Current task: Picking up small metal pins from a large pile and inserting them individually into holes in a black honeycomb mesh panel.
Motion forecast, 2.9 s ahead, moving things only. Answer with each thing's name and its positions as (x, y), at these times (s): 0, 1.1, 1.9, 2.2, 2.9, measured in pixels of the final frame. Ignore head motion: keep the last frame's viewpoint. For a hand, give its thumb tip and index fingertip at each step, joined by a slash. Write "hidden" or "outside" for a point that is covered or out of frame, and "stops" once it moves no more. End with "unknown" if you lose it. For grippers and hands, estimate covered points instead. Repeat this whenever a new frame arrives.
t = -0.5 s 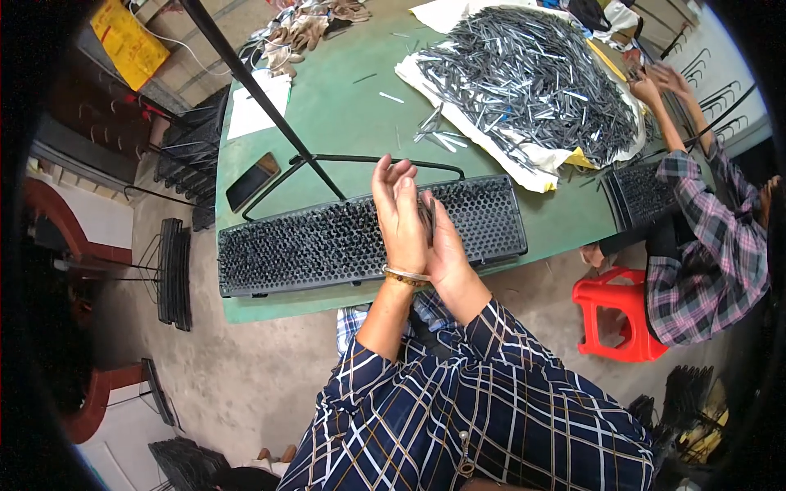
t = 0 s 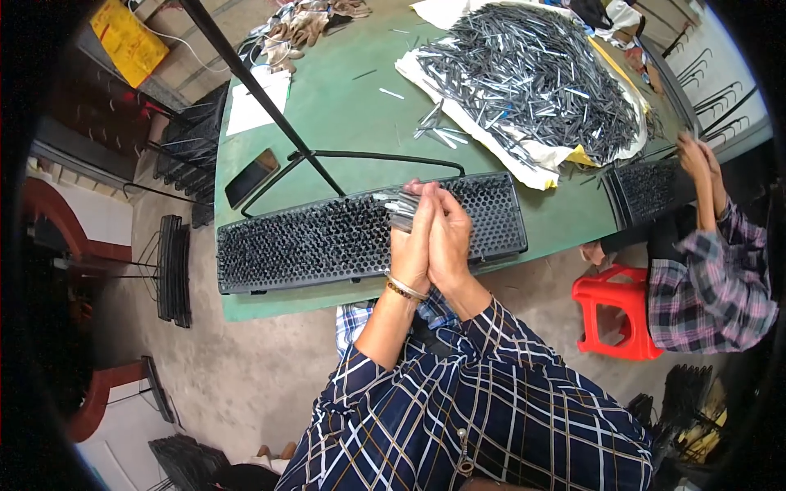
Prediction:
bundle of metal pins: (403, 210) (416, 241) (423, 274) (425, 277) (426, 283)
single metal pin: hidden hidden (446, 196) (441, 217) hidden
left hand: (426, 199)/(425, 184) (414, 221)/(424, 220) (439, 269)/(444, 267) (441, 274)/(446, 268) (442, 285)/(447, 277)
right hand: (428, 192)/(414, 191) (450, 244)/(453, 233) (460, 187)/(456, 180) (437, 198)/(435, 186) (456, 221)/(445, 214)

